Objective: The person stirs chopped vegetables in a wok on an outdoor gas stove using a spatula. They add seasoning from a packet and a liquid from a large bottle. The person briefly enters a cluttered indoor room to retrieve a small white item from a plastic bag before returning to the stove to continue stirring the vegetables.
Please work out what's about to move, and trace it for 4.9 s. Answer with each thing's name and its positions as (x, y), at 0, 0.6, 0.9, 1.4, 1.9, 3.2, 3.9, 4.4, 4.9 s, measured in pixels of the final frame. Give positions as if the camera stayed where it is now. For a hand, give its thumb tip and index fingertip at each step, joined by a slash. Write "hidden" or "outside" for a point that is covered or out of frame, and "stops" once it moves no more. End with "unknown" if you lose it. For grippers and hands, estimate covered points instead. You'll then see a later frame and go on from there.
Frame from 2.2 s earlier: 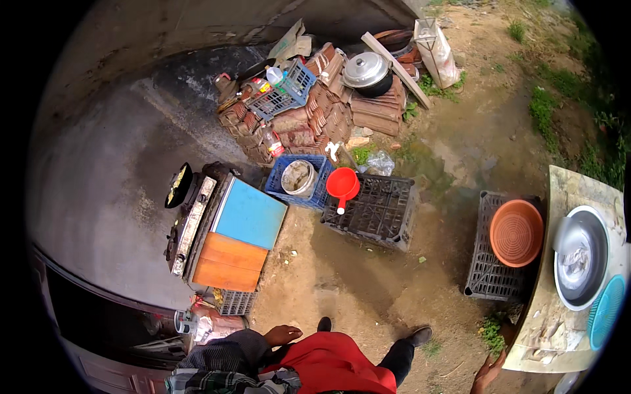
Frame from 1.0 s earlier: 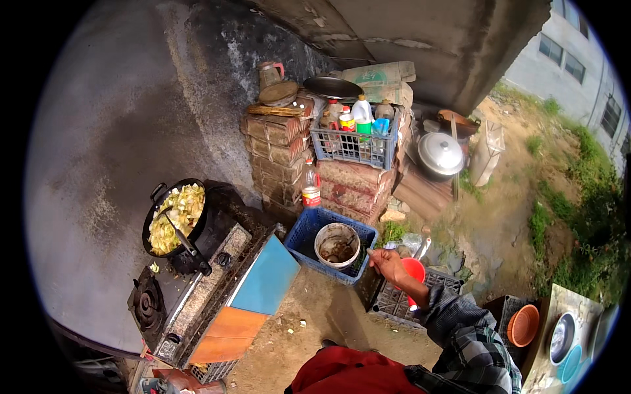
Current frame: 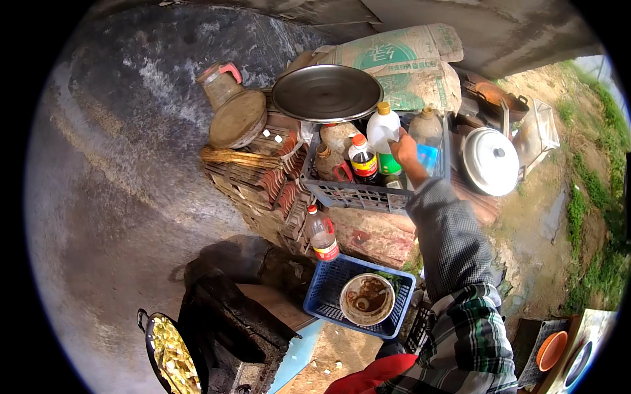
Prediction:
large white plastic bottle with green label: (385, 138) (388, 121) (398, 98) (317, 104) (156, 375) outside (167, 353) (171, 340) (164, 321)
gold bottle cap: (384, 107) (393, 77) (399, 43) (256, 26) (101, 350) outside outside hidden outside
left hand: (288, 378)/(292, 386) (292, 377)/(296, 384) (296, 384)/(301, 390) outside unknown
right hand: (391, 140)/(400, 130) (393, 108)/(398, 109) (405, 78)/(408, 81) (303, 62)/(315, 66) (118, 381)/(126, 357) outside/(146, 385) (151, 365)/(150, 349) (154, 353)/(154, 337) (151, 342)/(149, 324)

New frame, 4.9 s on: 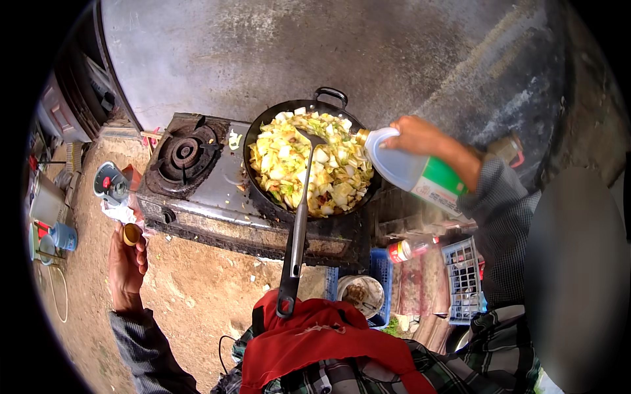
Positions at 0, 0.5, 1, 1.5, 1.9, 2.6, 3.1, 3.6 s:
large white plastic bottle with green label: (414, 170) (409, 155) (431, 171) (422, 193) (413, 185) (456, 239) (463, 299) (460, 315)
gold bottle cap: (131, 233) (133, 237) (143, 241) (149, 242) (148, 247) (284, 204) (472, 276) (478, 292)
left hand: (117, 225)/(134, 229) (117, 228)/(135, 235) (127, 231)/(146, 238) (132, 232)/(152, 240) (130, 238)/(149, 245) (282, 197)/(285, 182) (467, 288)/(475, 262) (463, 305)/(488, 285)
right hand: (383, 147)/(393, 141) (378, 130)/(389, 121) (406, 136)/(414, 133) (391, 166)/(399, 160) (379, 162)/(389, 156) (471, 225)/(467, 214) (464, 301)/(468, 280) (464, 311)/(462, 297)

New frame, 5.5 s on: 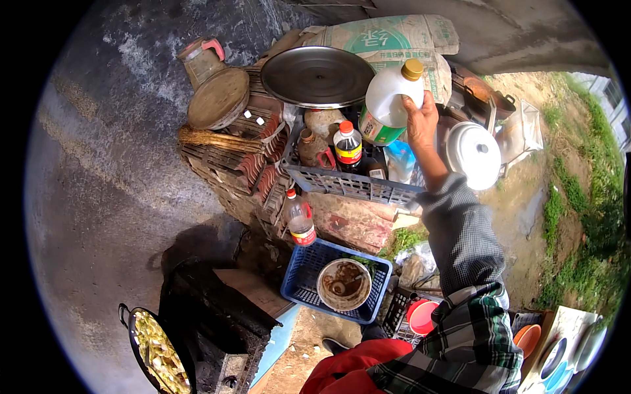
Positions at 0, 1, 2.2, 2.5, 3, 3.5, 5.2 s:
large white plastic bottle with green label: (392, 104) (387, 106) (368, 127) stops
gold bottle cap: (413, 69) (417, 92) (373, 97) stops
metal spatula: outside outside outside outside outside outside (161, 348)
blue seasoning packet: (400, 160) (400, 160) (394, 147) (396, 144) (397, 136) hidden hidden
right hand: (402, 98)/(407, 96) (406, 112)/(412, 100) (403, 151)/(406, 150) (403, 148)/(406, 147) (401, 138)/(404, 140) (378, 154)/(379, 167) (177, 351)/(172, 334)

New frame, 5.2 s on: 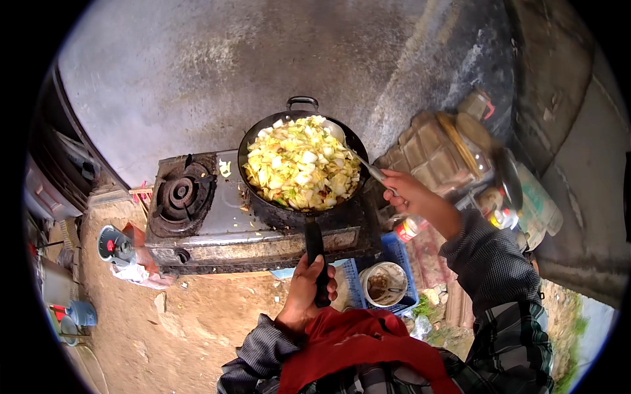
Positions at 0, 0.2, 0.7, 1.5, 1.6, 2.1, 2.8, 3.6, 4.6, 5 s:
metal spatula: (363, 163) (345, 164) (349, 197) (339, 132) (335, 138) (368, 181) (312, 127) (353, 139) (381, 164) (414, 182)
left hand: (319, 257)/(320, 259) (317, 256)/(322, 253) (308, 258)/(316, 254) (310, 264)/(317, 260) (311, 262)/(317, 261) (307, 262)/(311, 266) (316, 261)/(319, 262) (310, 260)/(314, 262) (308, 255)/(319, 257) (316, 257)/(326, 257)
right hand: (385, 181)/(378, 170) (372, 186)/(367, 173) (388, 254)/(380, 219) (373, 146)/(362, 137) (370, 155)/(355, 137) (412, 225)/(403, 197) (358, 136)/(342, 125) (398, 164)/(383, 144) (455, 183)/(431, 166) (462, 198)/(439, 182)

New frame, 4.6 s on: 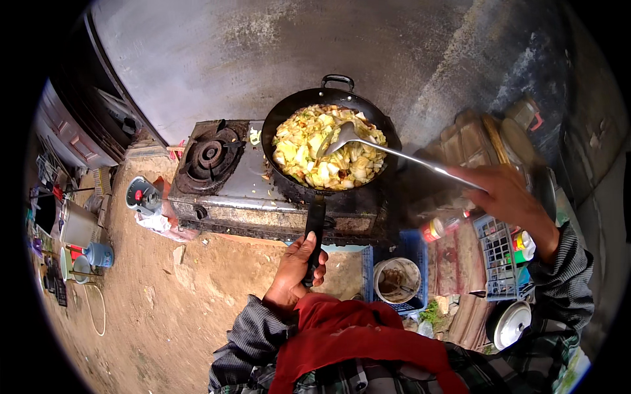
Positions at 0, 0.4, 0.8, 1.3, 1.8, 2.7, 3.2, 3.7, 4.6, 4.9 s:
metal spatula: (399, 154) (432, 180) (412, 166) (401, 153) (385, 178) (360, 181) (345, 168) (380, 187) (341, 170) (359, 171)
left hand: (310, 234)/(322, 238) (318, 237)/(328, 239) (317, 235)/(329, 237) (319, 237)/(330, 238) (319, 239)/(329, 241) (325, 236)/(328, 244) (323, 234)/(329, 239) unknown
right hand: (477, 192)/(453, 166) (483, 210)/(461, 186) (464, 192)/(441, 175) (452, 172)/(433, 158) (450, 195)/(431, 176) (430, 219)/(411, 198) (411, 203)/(388, 186) (435, 229)/(421, 204) (402, 216)/(383, 191) (410, 218)/(399, 188)

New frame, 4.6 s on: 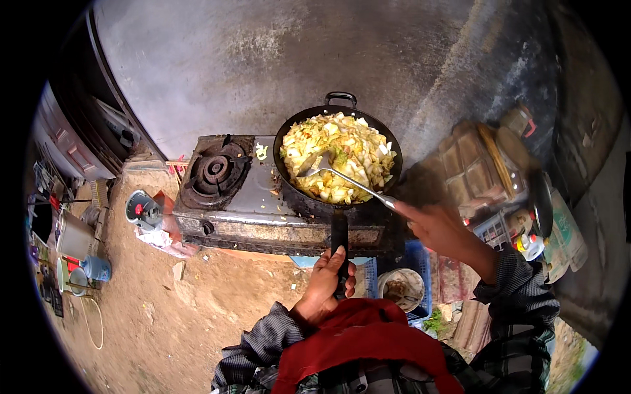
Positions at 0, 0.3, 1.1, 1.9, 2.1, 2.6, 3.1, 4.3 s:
metal spatula: (355, 183) (373, 184) (399, 186) (384, 144) (389, 153) (410, 139) (373, 131) (350, 128)
right hand: (413, 225)/(396, 202) (421, 226)/(411, 198) (423, 239)/(424, 213) (414, 166)/(406, 156) (423, 197)/(417, 172) (446, 176)/(440, 160) (411, 150)/(398, 136) (402, 141)/(380, 128)

